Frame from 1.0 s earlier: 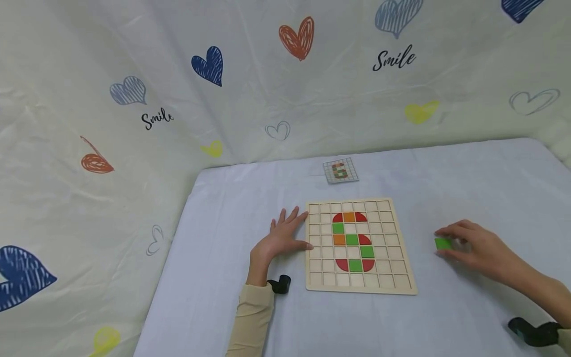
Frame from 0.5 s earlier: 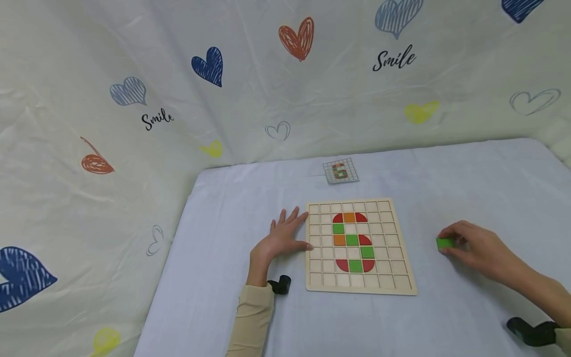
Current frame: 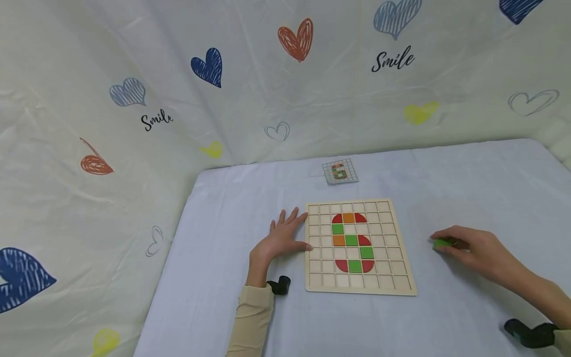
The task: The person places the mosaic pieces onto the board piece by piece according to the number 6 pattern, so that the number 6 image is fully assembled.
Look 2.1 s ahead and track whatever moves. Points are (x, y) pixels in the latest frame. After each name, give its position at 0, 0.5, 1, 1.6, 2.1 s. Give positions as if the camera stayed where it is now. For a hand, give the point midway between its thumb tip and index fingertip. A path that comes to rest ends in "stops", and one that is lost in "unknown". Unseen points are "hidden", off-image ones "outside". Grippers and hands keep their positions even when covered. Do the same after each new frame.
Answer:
green square mosaic tile: (442, 244) (425, 244) (409, 243) (385, 243) (362, 244)
right hand: (445, 246) (438, 246) (419, 246) (394, 247) (371, 247)

